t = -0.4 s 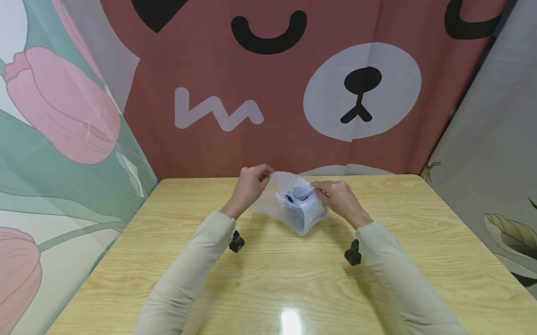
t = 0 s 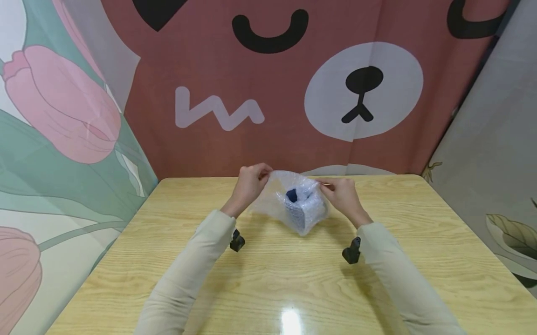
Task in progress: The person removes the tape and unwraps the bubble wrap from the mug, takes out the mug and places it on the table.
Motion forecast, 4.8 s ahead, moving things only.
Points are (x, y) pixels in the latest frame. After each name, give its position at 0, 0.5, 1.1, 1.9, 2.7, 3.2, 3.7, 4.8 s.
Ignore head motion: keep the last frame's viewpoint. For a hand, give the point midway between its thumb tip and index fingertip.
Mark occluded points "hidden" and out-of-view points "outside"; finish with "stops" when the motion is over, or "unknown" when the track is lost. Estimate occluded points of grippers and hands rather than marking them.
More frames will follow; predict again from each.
clear bubble wrap sheet: (293, 202) (293, 201) (292, 201) (291, 201) (294, 199) (296, 197) (294, 191) (296, 188)
left hand: (273, 173) (273, 172) (275, 173) (275, 174) (276, 176) (280, 184) (287, 189) (300, 197)
right hand: (320, 183) (321, 182) (310, 193) (305, 194) (315, 177) (318, 173) (318, 169) (331, 162)

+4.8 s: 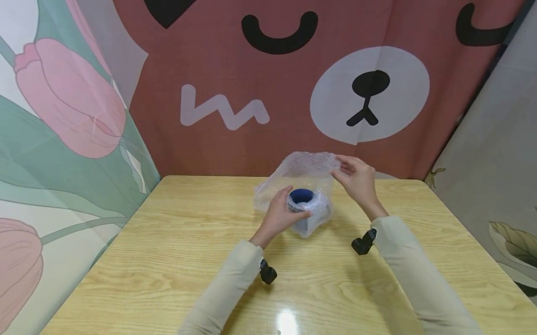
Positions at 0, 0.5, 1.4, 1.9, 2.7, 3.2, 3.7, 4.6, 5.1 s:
left hand: (304, 199) (306, 200) (307, 204) (307, 209) (308, 210) (308, 210) (308, 210) (302, 201) (294, 203)
right hand: (336, 164) (339, 168) (343, 168) (346, 170) (345, 169) (342, 174) (336, 188) (324, 197) (326, 204)

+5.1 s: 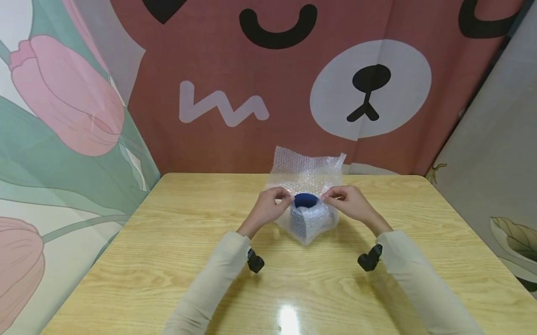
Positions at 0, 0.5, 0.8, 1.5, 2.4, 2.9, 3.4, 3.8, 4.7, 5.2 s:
right hand: (326, 201) (327, 202) (327, 201) (332, 200) (331, 197) (328, 203) (328, 202) (334, 203) (340, 210) (345, 212)

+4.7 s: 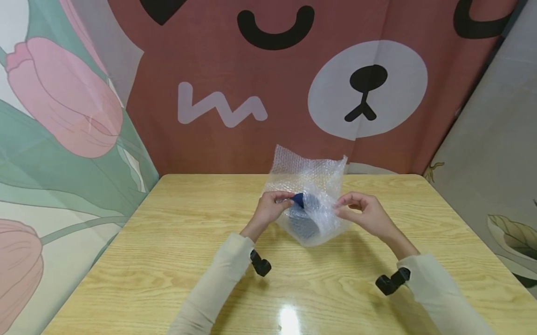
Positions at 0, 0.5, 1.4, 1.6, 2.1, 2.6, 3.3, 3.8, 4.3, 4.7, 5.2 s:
clear bubble wrap sheet: (308, 195) (309, 196) (308, 198) (308, 198) (308, 199) (310, 203) (314, 208) (315, 212) (317, 214) stops
right hand: (339, 209) (344, 212) (321, 196) (315, 202) (325, 216) (345, 231) (369, 256) (378, 279) (377, 293) (379, 268) (362, 224)

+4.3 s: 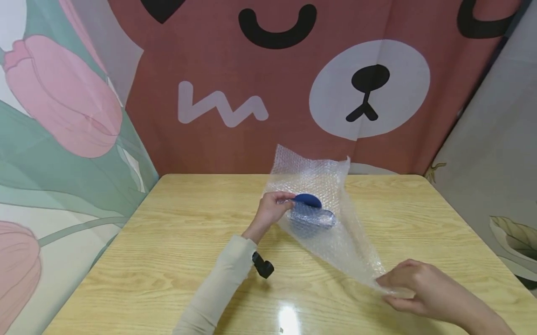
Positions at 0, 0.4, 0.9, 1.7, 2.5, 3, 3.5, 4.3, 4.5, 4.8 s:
clear bubble wrap sheet: (319, 215) (319, 215) (321, 217) (321, 218) (320, 219) (320, 219) (318, 221) (316, 224) (316, 226) (315, 230)
left hand: (298, 201) (298, 201) (298, 201) (291, 203) (285, 205) (281, 206) (279, 210) (270, 226) (265, 232) (264, 240)
right hand: (381, 295) (382, 270) (366, 225) (334, 221) (331, 224) (329, 225) (325, 229) (314, 250) (311, 259) (308, 269)

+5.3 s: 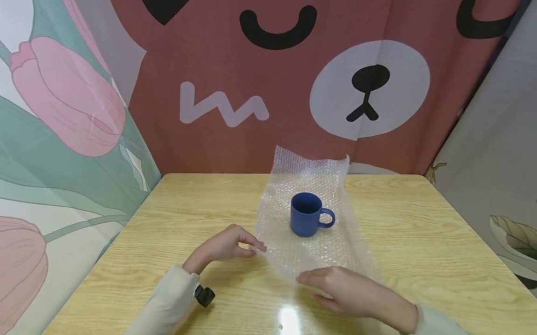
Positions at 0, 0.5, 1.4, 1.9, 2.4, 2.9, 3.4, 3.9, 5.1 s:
left hand: (263, 254) (262, 260) (267, 274) (270, 254) (273, 228) (276, 226) (280, 239) (281, 249) (281, 255)
right hand: (308, 290) (309, 294) (309, 299) (316, 285) (331, 239) (349, 197) (353, 184) (344, 185) (329, 206)

